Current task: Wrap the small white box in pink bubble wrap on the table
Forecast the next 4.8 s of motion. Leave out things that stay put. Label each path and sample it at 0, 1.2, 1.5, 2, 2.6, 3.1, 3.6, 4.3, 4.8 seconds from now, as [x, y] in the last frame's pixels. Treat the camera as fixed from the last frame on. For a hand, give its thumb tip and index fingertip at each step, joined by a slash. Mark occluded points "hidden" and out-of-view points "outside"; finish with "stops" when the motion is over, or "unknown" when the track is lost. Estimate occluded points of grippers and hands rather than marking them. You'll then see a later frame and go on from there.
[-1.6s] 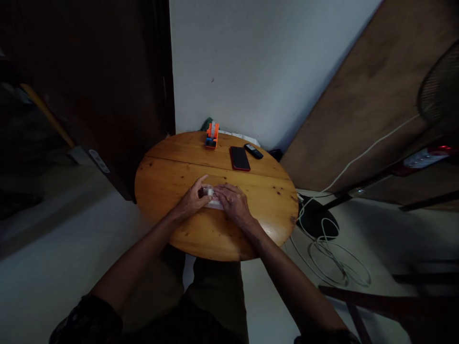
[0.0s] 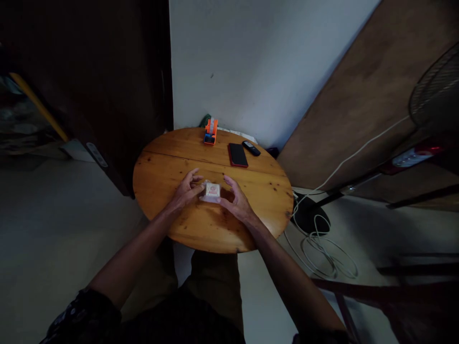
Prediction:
left hand: [204, 186]/[199, 169] [209, 190]/[206, 170] [210, 190]/[208, 171] [207, 188]/[204, 169] [208, 189]/[207, 170] [206, 186]/[204, 169] [201, 183]/[199, 171] [209, 188]/[206, 173] [210, 189]/[208, 174]
right hand: [217, 198]/[223, 176] [212, 197]/[213, 176] [212, 197]/[213, 177] [213, 198]/[214, 177] [213, 198]/[214, 178] [213, 199]/[213, 178] [219, 191]/[217, 184] [215, 191]/[215, 188] [218, 182]/[218, 185]

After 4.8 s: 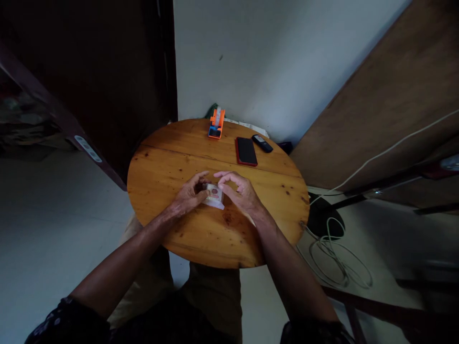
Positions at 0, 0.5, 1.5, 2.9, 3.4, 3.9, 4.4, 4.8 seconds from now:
pink bubble wrap sheet: [214, 196] [215, 196] [218, 189] [216, 190] [217, 195] [220, 182] [219, 182] [212, 177]
left hand: [211, 192]/[210, 173] [215, 196]/[212, 172] [217, 205]/[218, 177] [210, 192]/[213, 177] [204, 187]/[212, 174] [206, 181]/[202, 168] [200, 181]/[198, 181] [184, 174]/[180, 169]
right hand: [221, 184]/[220, 187] [224, 174]/[223, 178] [229, 157]/[229, 162] [233, 163]/[236, 157] [215, 177]/[218, 177] [234, 166]/[234, 168] [234, 168]/[234, 164] [237, 169]/[235, 164]

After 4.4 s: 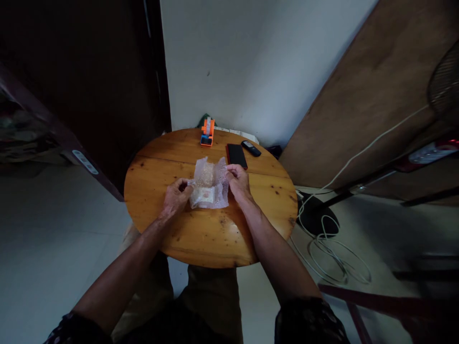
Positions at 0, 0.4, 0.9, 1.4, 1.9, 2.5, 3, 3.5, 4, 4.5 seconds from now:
small white box with red logo: [206, 194] [206, 194] [206, 194] [206, 194] [206, 194] [207, 194] [257, 190] stops
pink bubble wrap sheet: [209, 185] [203, 181] [206, 182] [203, 189] [204, 195] [201, 196] stops
left hand: [194, 186]/[192, 187] [178, 181]/[174, 176] [195, 193]/[199, 172] [197, 222]/[208, 224] [200, 205]/[202, 183] [211, 217]/[199, 182] [214, 222]/[207, 192] [208, 216]/[208, 195] [213, 220]/[208, 193] [211, 215]/[205, 191]
right hand: [225, 172]/[225, 169] [228, 173]/[226, 168] [229, 176]/[228, 168] [229, 176]/[228, 168] [229, 179]/[226, 170] [212, 200]/[204, 182] [258, 196]/[264, 182] [180, 198]/[183, 196] [222, 196]/[223, 185] [221, 194]/[222, 185]

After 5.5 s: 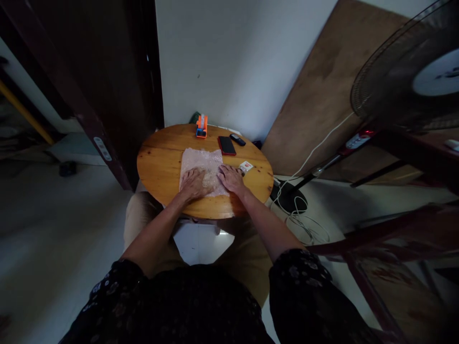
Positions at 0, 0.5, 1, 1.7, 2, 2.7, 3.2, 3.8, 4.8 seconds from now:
small white box with red logo: [246, 167] [246, 167] [246, 167] [246, 167] [246, 167] [246, 166] [209, 165] [208, 168] [207, 168]
left hand: [213, 187]/[205, 172] [210, 191]/[204, 172] [205, 185]/[202, 172] [221, 192]/[217, 178] [222, 189]/[218, 176] [224, 187]/[219, 171] [192, 178]/[193, 164] [190, 178]/[193, 165] [188, 178]/[192, 169]
right hand: [219, 173]/[218, 167] [219, 173]/[219, 168] [220, 173]/[218, 169] [226, 173]/[222, 171] [229, 173]/[222, 170] [242, 169]/[246, 164] [210, 172]/[207, 159] [211, 176]/[207, 161] [210, 178]/[206, 160]

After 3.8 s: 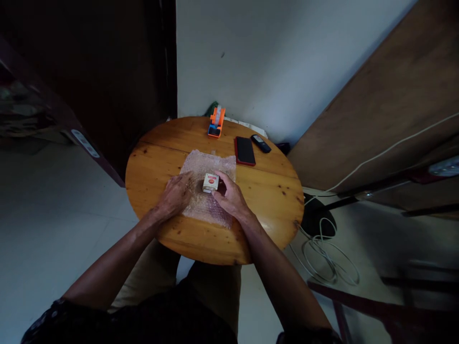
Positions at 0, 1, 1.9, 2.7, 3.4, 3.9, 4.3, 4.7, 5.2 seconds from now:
pink bubble wrap sheet: [207, 188] [207, 188] [213, 177] [214, 176] [211, 177] [211, 177] [210, 174] [208, 174] [203, 173]
left hand: [187, 190]/[194, 173] [184, 191]/[192, 178] [197, 181]/[198, 183] [208, 177]/[204, 177] [206, 180]/[206, 175] [208, 181]/[208, 177] [207, 179]/[208, 175] [196, 179]/[199, 170] [180, 179]/[179, 170]
right hand: [214, 192]/[212, 171] [212, 194]/[212, 169] [239, 171]/[228, 168] [227, 181]/[227, 174] [228, 180]/[231, 172] [231, 182]/[232, 171] [208, 192]/[207, 184] [208, 192]/[204, 181] [205, 193]/[199, 180]

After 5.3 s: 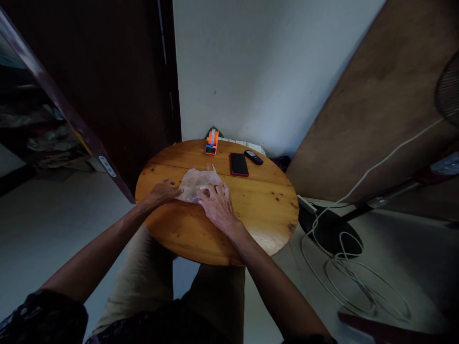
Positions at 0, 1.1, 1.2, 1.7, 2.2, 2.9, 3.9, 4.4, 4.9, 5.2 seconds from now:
pink bubble wrap sheet: [199, 184] [206, 178] [206, 181] [212, 186] [211, 186] [205, 183] [206, 185] [207, 184] [207, 181] [207, 180]
left hand: [182, 191]/[177, 186] [204, 196]/[206, 199] [203, 197]/[205, 201] [206, 196]/[210, 192] [209, 198]/[212, 192] [207, 198]/[209, 180] [205, 194]/[209, 185] [204, 195]/[212, 192] [205, 196]/[213, 189] [204, 196]/[213, 188]
right hand: [201, 200]/[196, 191] [206, 199]/[206, 177] [210, 199]/[209, 178] [221, 193]/[229, 182] [217, 190]/[217, 184] [211, 188]/[210, 183] [215, 188]/[212, 175] [222, 183]/[222, 176] [208, 181]/[212, 181] [208, 182]/[210, 180]

